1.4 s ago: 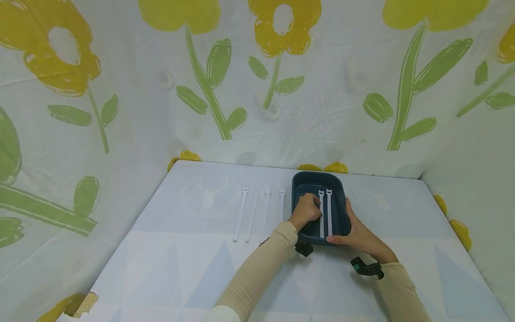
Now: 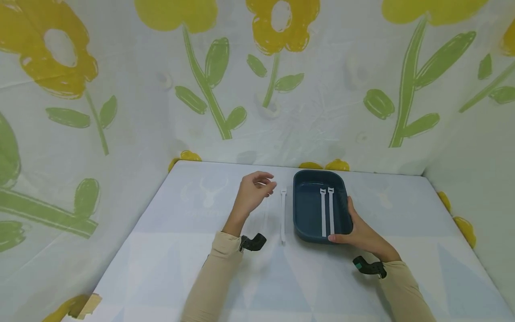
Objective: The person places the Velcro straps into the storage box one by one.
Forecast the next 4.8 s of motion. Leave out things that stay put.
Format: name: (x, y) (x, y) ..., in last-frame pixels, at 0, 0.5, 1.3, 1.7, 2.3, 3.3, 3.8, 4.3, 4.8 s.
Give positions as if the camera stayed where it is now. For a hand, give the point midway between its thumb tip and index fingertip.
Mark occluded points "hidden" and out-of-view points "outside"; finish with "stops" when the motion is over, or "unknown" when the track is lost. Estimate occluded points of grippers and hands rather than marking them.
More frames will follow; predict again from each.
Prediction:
left hand: (274, 181) (254, 186) (241, 190) (240, 195) (240, 202) (239, 210) stops

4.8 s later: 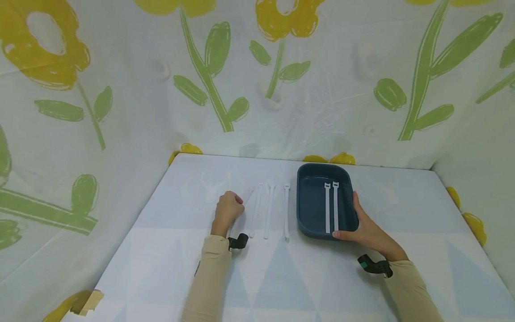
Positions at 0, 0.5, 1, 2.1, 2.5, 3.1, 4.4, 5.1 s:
white Velcro strap: (241, 208) (239, 209) (242, 204) (249, 200) (254, 198) (262, 194) (288, 188) (303, 188)
left hand: (239, 206) (236, 203) (240, 199) (246, 194) (251, 191) (260, 187) (286, 180) (301, 181)

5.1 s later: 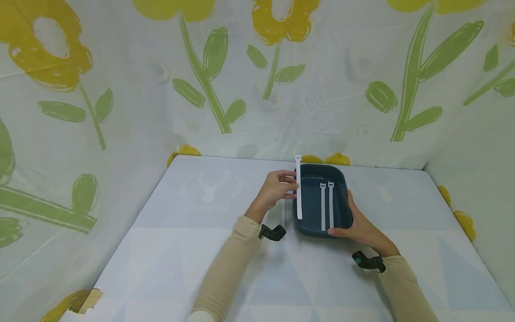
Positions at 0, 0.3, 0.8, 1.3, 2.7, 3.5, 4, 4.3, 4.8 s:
white Velcro strap: (299, 187) (304, 188) (311, 190) (316, 194) (317, 202) (316, 204) stops
left hand: (297, 180) (302, 182) (309, 185) (314, 189) (313, 197) (314, 203) (315, 198) (315, 197) (317, 192)

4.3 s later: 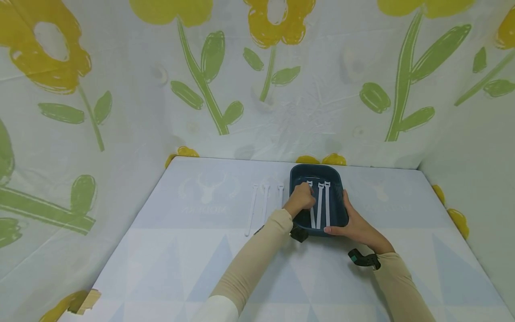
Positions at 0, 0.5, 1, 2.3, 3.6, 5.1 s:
left hand: (312, 197) (314, 192) (298, 179) (247, 180) (247, 196) (250, 207)

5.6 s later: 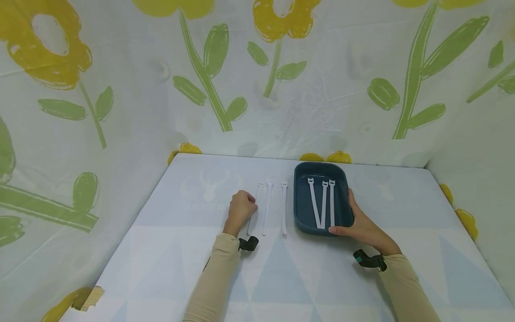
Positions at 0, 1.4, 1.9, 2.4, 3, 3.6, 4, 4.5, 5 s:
white Velcro strap: (254, 208) (255, 202) (256, 199) (261, 196) (265, 192) (272, 187) (278, 185) (285, 181) (294, 181)
left hand: (252, 206) (252, 195) (253, 193) (258, 191) (261, 188) (269, 183) (276, 180) (282, 176) (292, 176)

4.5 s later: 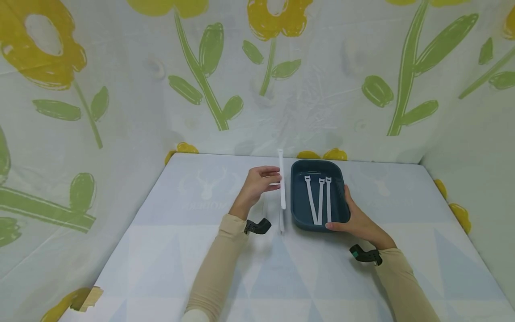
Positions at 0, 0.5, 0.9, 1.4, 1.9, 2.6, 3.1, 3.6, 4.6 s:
white Velcro strap: (282, 179) (290, 179) (296, 181) (298, 183) (301, 187) (301, 189) (301, 199) stops
left hand: (279, 174) (289, 174) (294, 176) (296, 179) (298, 181) (299, 182) (299, 182) (292, 175) (261, 180)

